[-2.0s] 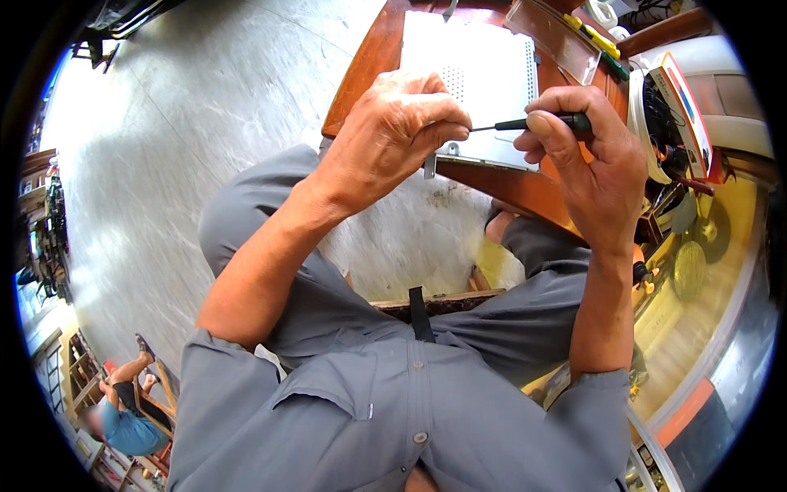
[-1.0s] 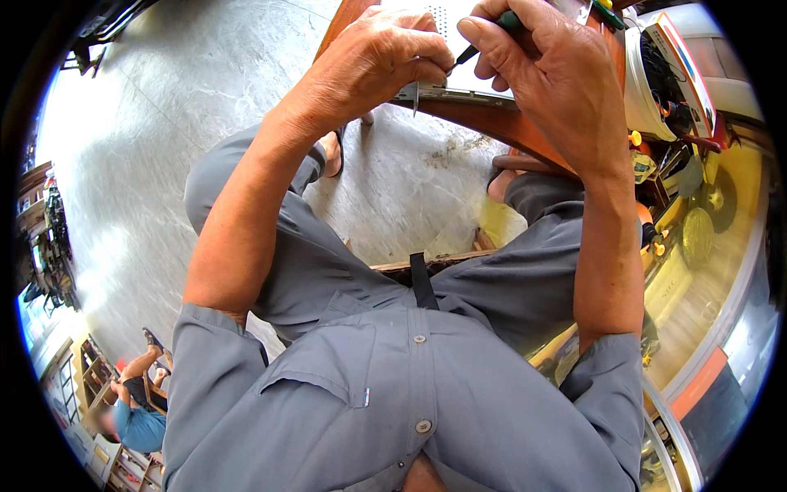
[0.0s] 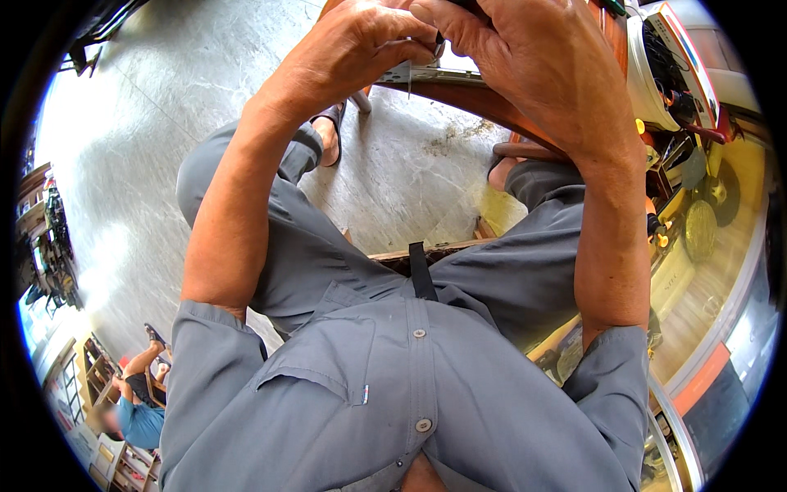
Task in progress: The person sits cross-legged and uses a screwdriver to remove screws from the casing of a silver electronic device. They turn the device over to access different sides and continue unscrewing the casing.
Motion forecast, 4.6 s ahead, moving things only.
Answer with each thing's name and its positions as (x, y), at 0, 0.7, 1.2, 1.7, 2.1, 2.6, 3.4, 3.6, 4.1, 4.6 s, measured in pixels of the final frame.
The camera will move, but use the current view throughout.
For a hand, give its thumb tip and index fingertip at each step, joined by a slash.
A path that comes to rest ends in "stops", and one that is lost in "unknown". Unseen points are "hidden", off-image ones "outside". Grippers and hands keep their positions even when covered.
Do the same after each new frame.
silver metal car stereo unit: (453, 54) (456, 59) (457, 61) (457, 61) (461, 52) (458, 48) (455, 14) (445, 11) stops
black precision screwdriver: (448, 25) (439, 30) (441, 33) (440, 32) (448, 19) (452, 22) (467, 27) (456, 25) (484, 10) (478, 30)
left hand: (434, 55)/(438, 35) (433, 56)/(433, 43) (434, 53)/(436, 45) (430, 55)/(433, 45) (433, 53)/(435, 45) (438, 56)/(451, 54) (438, 36)/(450, 34) (446, 46)/(459, 32) (466, 39)/(481, 17) (465, 49)/(481, 27)
right hand: (430, 5)/(457, 8) (431, 1)/(453, 6) (431, 5)/(458, 11) (426, 0)/(454, 9) (435, 0)/outside (466, 30)/(481, 12) (459, 26)/(495, 10) (442, 24)/(478, 7) (471, 27)/(498, 7) (472, 20)/(520, 18)

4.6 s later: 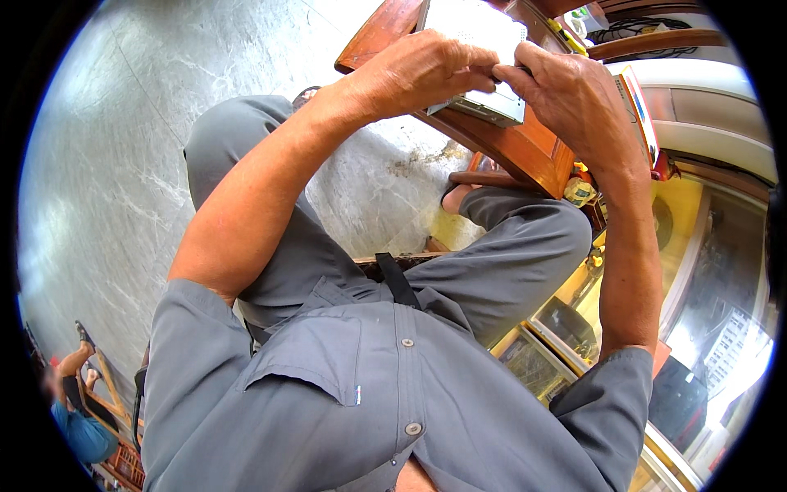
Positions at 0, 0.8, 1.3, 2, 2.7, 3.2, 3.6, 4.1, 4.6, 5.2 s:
left hand: (484, 86)/(497, 73) (486, 85)/(498, 70) (487, 84)/(495, 78) (464, 67)/(460, 54) (458, 64)/(456, 57) (457, 66)/(454, 59) (457, 64)/(454, 58) (458, 64)/(455, 59) (452, 66)/(448, 65) (450, 69)/(447, 71)
right hand: (505, 69)/(534, 75) (515, 67)/(536, 70) (516, 66)/(532, 63) (508, 76)/(515, 64) (497, 76)/(520, 67) (509, 79)/(527, 70) (507, 78)/(522, 72) (504, 79)/(519, 64) (501, 74)/(524, 67) (501, 77)/(526, 71)

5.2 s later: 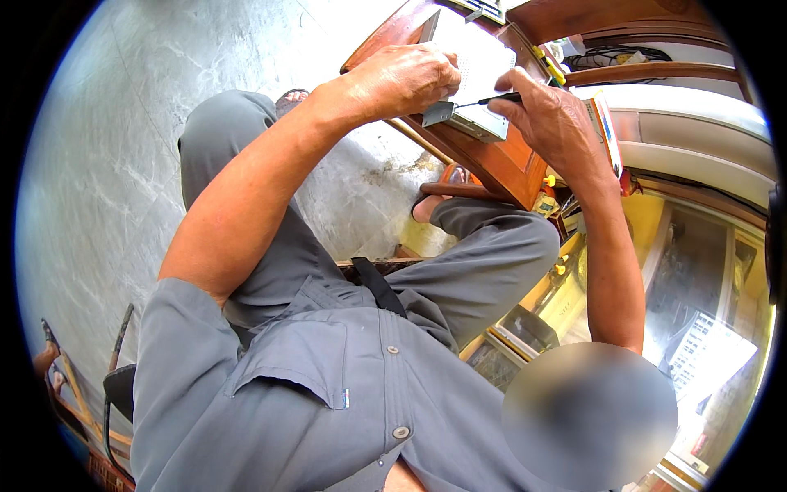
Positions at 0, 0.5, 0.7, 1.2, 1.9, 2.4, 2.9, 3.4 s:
left hand: (446, 87)/(443, 88) (447, 88)/(453, 99) (443, 89)/(452, 100) (438, 86)/(447, 95) (433, 86)/(445, 93) (436, 84)/(449, 96) (431, 88)/(450, 100) (428, 87)/(451, 98)
right hand: (495, 100)/(517, 96) (491, 98)/(510, 96) (496, 99)/(513, 96) (498, 104)/(507, 100) (510, 107)/(500, 95) (497, 102)/(512, 123) (500, 112)/(512, 108) (503, 104)/(502, 97)

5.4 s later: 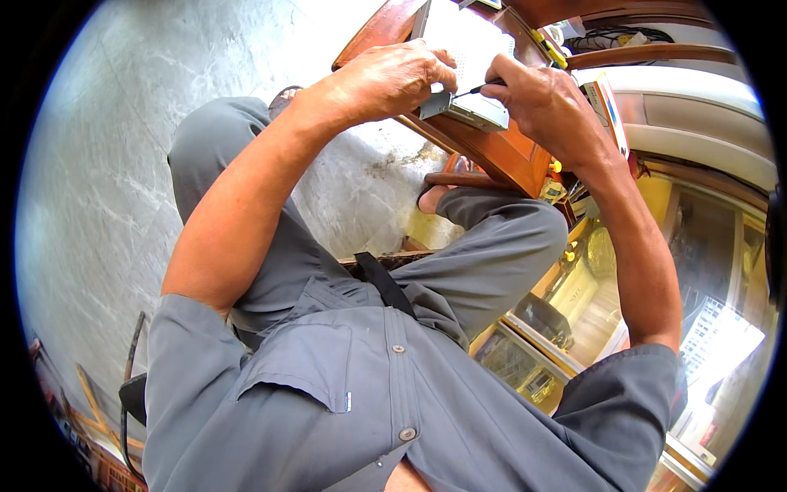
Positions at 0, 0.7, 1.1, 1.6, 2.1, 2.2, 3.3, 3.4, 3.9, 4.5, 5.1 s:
black precision screwdriver: (482, 87) (476, 92) (484, 94) (484, 89) (486, 96) (485, 93) (480, 98) (478, 98) (486, 93) (481, 97) (525, 70)
left hand: (423, 81)/(448, 88) (419, 78)/(444, 86) (417, 77)/(437, 84) (422, 76)/(436, 83) (419, 75)/(435, 84) (421, 74)/(437, 83) (422, 73)/(439, 82) (421, 75)/(438, 84) (426, 74)/(443, 81) (424, 79)/(444, 83) (424, 62)/(441, 39)
right hand: (487, 90)/(505, 84) (501, 94)/(492, 84) (489, 91)/(509, 92) (495, 92)/(510, 86) (487, 89)/(515, 100) (489, 89)/(509, 92) (502, 103)/(500, 94) (497, 105)/(500, 97) (488, 98)/(499, 94) (490, 100)/(504, 102) (528, 70)/(537, 76)

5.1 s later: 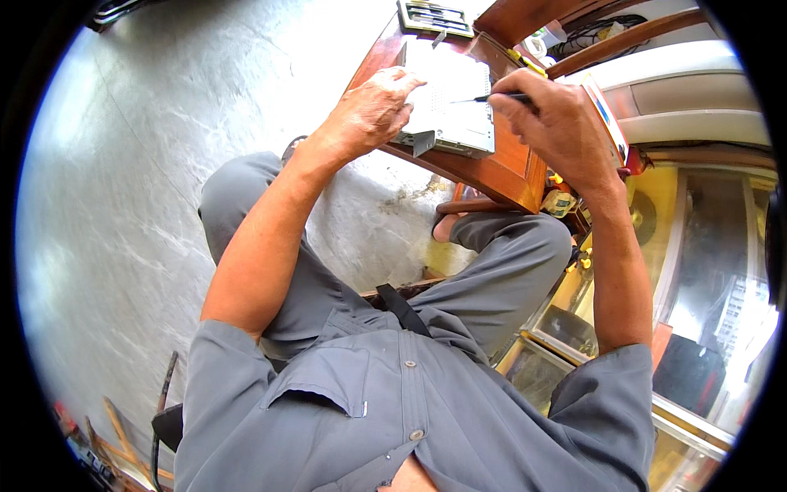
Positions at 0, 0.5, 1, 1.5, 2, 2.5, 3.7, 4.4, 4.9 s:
silver metal car stereo unit: (448, 97) (443, 97) (436, 102) (424, 111) (415, 117) (429, 116) (470, 83) (469, 62) (468, 65)
black precision screwdriver: (492, 98) (497, 82) (478, 95) (463, 94) (465, 84) (474, 77) (502, 70) hidden hidden
left hand: (409, 106)/(420, 81) (402, 81)/(384, 62) (417, 56)/(396, 39) (412, 65)/(389, 50) (360, 143)/(367, 62) (403, 139)/(401, 43) (468, 89)/(471, 27) (470, 44)/outside (479, 42)/outside
right hand: (493, 98)/(505, 100) (509, 92)/(499, 100) (490, 101)/(483, 109) (475, 101)/(471, 106) (472, 92)/(470, 96) (481, 85)/(471, 90) (513, 80)/(497, 84) (513, 82)/(500, 77) (510, 84)/(497, 75)

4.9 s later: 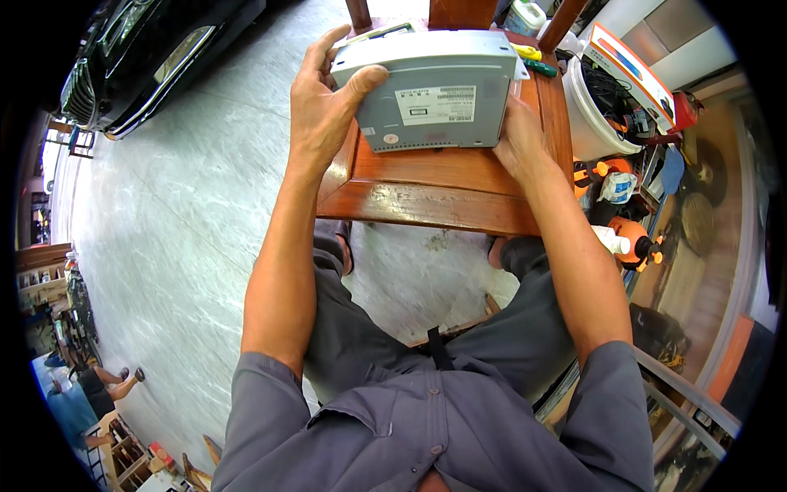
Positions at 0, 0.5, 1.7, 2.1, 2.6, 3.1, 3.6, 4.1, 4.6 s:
silver metal car stereo unit: (428, 92) (431, 102) (385, 92) (380, 106) (387, 82) (412, 116) (415, 137) (393, 172) (392, 176)
black precision screwdriver: hidden hidden (513, 62) (521, 94) (469, 137) (486, 148) (481, 151) (460, 178) (461, 190)
left hand: (398, 78)/(354, 34) (403, 121)/(371, 62) (324, 104)/(374, 96) (334, 113)/(376, 102) (319, 108)/(365, 92) (395, 136)/(407, 125) (388, 168)/(381, 167) (376, 211)/(340, 121) (370, 203)/(350, 140)
right hand: (497, 85)/(480, 79) (499, 90)/(488, 79) (522, 80)/(502, 70) (506, 108)/(493, 105) (418, 167)/(448, 103) (471, 168)/(473, 109) (471, 173)/(469, 114) (458, 197)/(439, 134) (456, 208)/(437, 140)

